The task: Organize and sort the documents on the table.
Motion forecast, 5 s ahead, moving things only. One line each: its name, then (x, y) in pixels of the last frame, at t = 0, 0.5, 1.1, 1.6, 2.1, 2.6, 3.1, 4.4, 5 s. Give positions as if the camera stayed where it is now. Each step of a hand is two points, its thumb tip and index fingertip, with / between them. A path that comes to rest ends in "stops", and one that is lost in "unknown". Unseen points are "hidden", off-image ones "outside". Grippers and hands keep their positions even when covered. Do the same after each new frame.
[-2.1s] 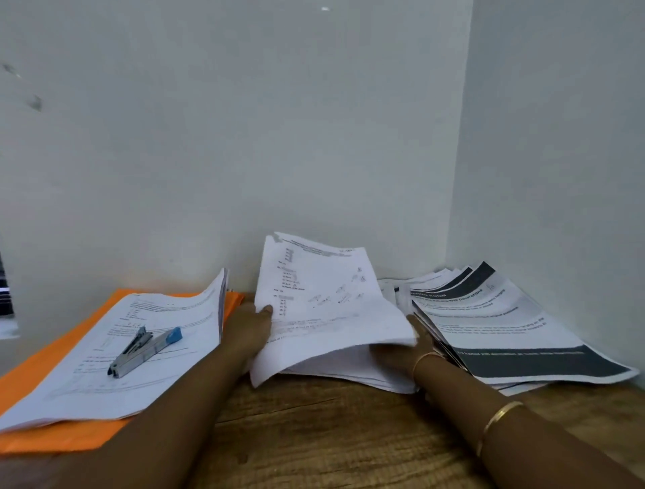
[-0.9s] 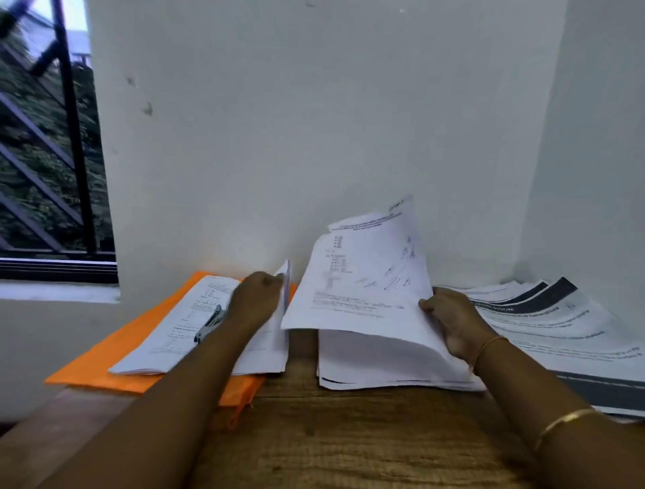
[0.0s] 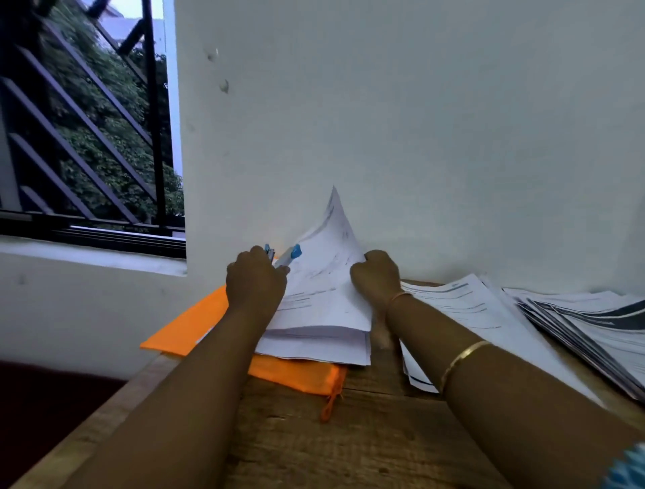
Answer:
grey and blue stapler: (283, 257) (303, 298) (287, 303) stops
printed sheets with handwritten notes: (322, 277) (310, 311) (276, 306) stops
stack of white printed instruction pages: (479, 323) (479, 323) (479, 323) (503, 339) (479, 335) stops
stack of pages with dark bands: (605, 338) (605, 338) (605, 338) (605, 338) outside outside outside outside outside
left hand: (285, 262)/(262, 261) (302, 304)/(279, 293) (408, 299)/(407, 283) (427, 338)/(419, 317) (557, 341)/(558, 327) outside/(618, 346) (620, 380)/(625, 338) (644, 388)/outside outside/(624, 329)
right hand: (363, 271)/(368, 272) (341, 283)/(344, 282) (499, 323)/(496, 317) (492, 343)/(496, 329) (634, 337)/(640, 323) (635, 366)/outside (631, 361)/(630, 361) outside outside

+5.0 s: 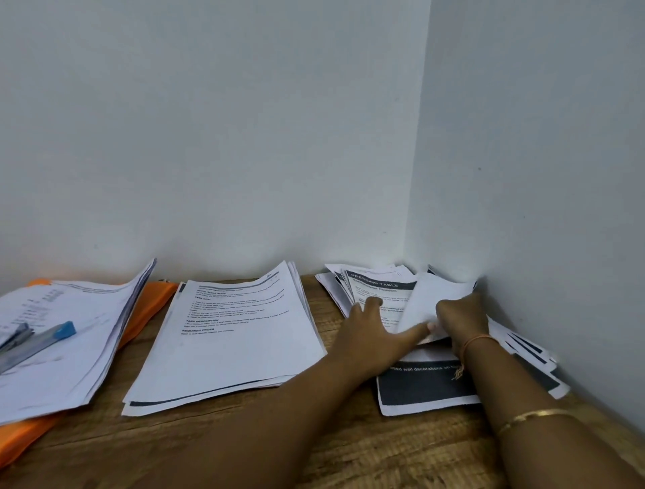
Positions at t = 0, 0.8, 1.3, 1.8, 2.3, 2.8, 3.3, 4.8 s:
stack of white printed instruction pages: (230, 338) (230, 338) (230, 338) (230, 338) (230, 338) (230, 338) (230, 338) (231, 369)
white printed question papers: (333, 284) (333, 284) (333, 284) (333, 284) (376, 294) (351, 262) (259, 319) (245, 242)
stack of pages with dark bands: (443, 343) (458, 350) (472, 352) (482, 351) (487, 340) (489, 342) (473, 341) (429, 335)
left hand: (431, 323)/(381, 295) (413, 333)/(419, 298) (405, 329)/(420, 289) (418, 329)/(425, 304) (379, 311)/(366, 303) (312, 276)/(302, 268) (197, 324)/(201, 333) (177, 261)/(171, 263)
right hand: (440, 307)/(449, 299) (422, 282)/(431, 275) (433, 300)/(432, 295) (396, 296)/(395, 295) (431, 296)/(434, 294) (421, 288)/(411, 290) (386, 298)/(379, 304) (299, 248)/(328, 241)

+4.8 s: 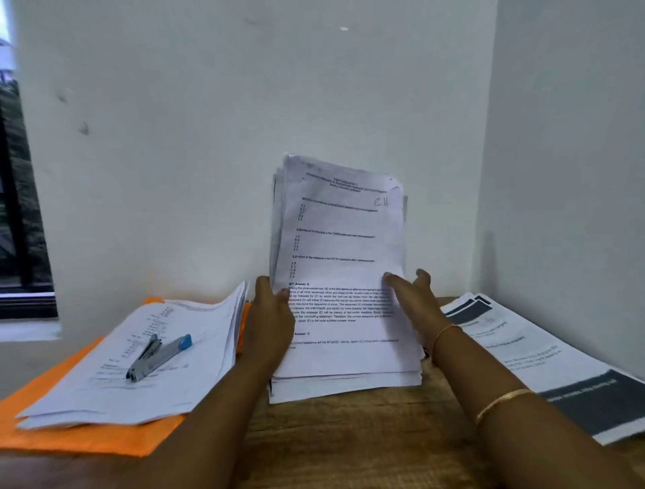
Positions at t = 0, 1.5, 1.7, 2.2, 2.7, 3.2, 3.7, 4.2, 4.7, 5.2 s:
white printed question papers: (343, 270) (340, 263) (338, 245) (344, 221) (304, 267) (326, 277) (343, 277) (331, 279) stops
left hand: (283, 286)/(279, 288) (293, 290)/(288, 292) (293, 289)/(287, 287) (297, 291)/(293, 286) (278, 313)/(270, 297) (327, 320)/(319, 302) (282, 314)/(281, 296) (285, 317)/(275, 300) (289, 324)/(280, 305) (287, 323)/(270, 297)
right hand: (384, 276)/(407, 269) (388, 287)/(379, 282) (389, 281)/(381, 276) (389, 281)/(380, 270) (391, 290)/(391, 294) (373, 317)/(364, 296) (423, 294)/(409, 285) (378, 299)/(377, 302) (383, 306)/(382, 313) (388, 307)/(386, 308)

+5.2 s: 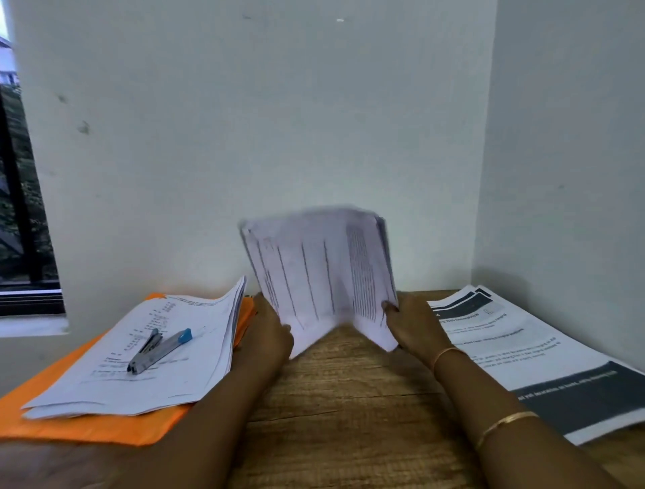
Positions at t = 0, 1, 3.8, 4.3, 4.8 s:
white printed question papers: (322, 272) (336, 313) (514, 336) stops
stack of pages with dark bands: (524, 358) (524, 358) (394, 349) (347, 299) (339, 237)
left hand: (282, 316)/(266, 290) (300, 336)/(296, 329) (330, 338)/(343, 324) (293, 282)/(303, 267) (294, 244)/(292, 225)
right hand: (383, 299)/(381, 300) (379, 287)/(376, 353) (338, 336)/(333, 338) (396, 292)/(433, 273) (398, 270)/(397, 243)

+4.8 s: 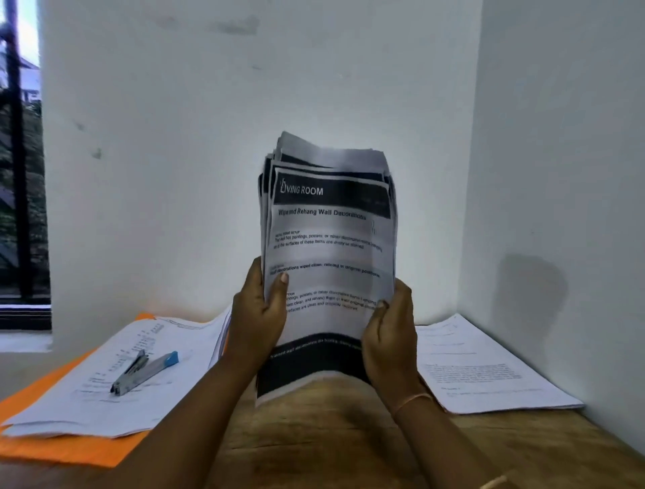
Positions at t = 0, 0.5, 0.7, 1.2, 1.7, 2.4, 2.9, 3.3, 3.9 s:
stack of pages with dark bands: (326, 270) (328, 290) (332, 271) (330, 291) (339, 297) (317, 299) (334, 308) (336, 310) (335, 282)
left hand: (284, 274)/(283, 257) (287, 303)/(283, 291) (287, 294)/(276, 283) (295, 315)/(293, 312) (287, 322)/(288, 334) (293, 321)/(287, 306) (283, 342)/(282, 327) (278, 337)/(273, 328) (270, 324)/(270, 320)
right hand: (379, 303)/(380, 278) (376, 324)/(370, 311) (386, 312)/(384, 299) (379, 339)/(370, 331) (378, 336)/(376, 329) (379, 330)/(370, 316) (418, 328)/(405, 320) (386, 322)/(384, 322) (391, 324)/(382, 327)

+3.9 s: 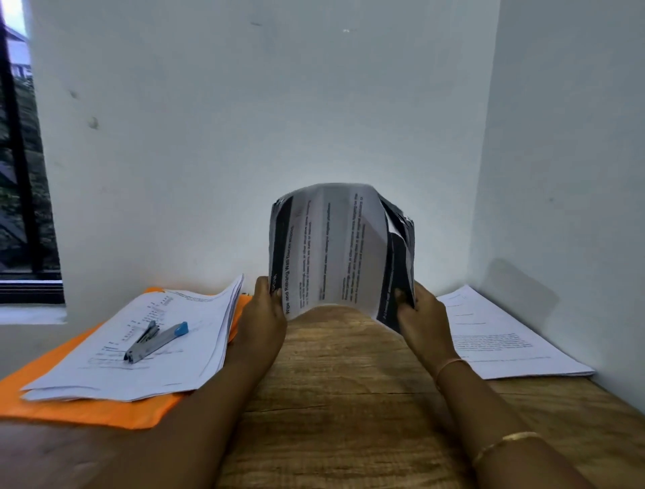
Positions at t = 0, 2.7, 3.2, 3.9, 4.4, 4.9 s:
grey and blue stapler: (155, 342) (155, 342) (171, 332) (165, 306) (181, 336) (171, 339)
printed sheets with handwritten notes: (148, 344) (148, 344) (174, 339) (232, 309) (313, 317) (302, 297)
stack of pages with dark bands: (343, 252) (488, 349) stops
left hand: (277, 295)/(277, 291) (220, 293)/(235, 284) (177, 335)/(153, 326) (172, 311)/(161, 310) (164, 335)/(165, 313) (242, 290)/(256, 301)
right hand: (400, 294)/(390, 297) (281, 323)/(275, 323) (219, 331)/(227, 327) (271, 308)/(268, 311) (360, 325)/(361, 321) (355, 302)/(352, 299)

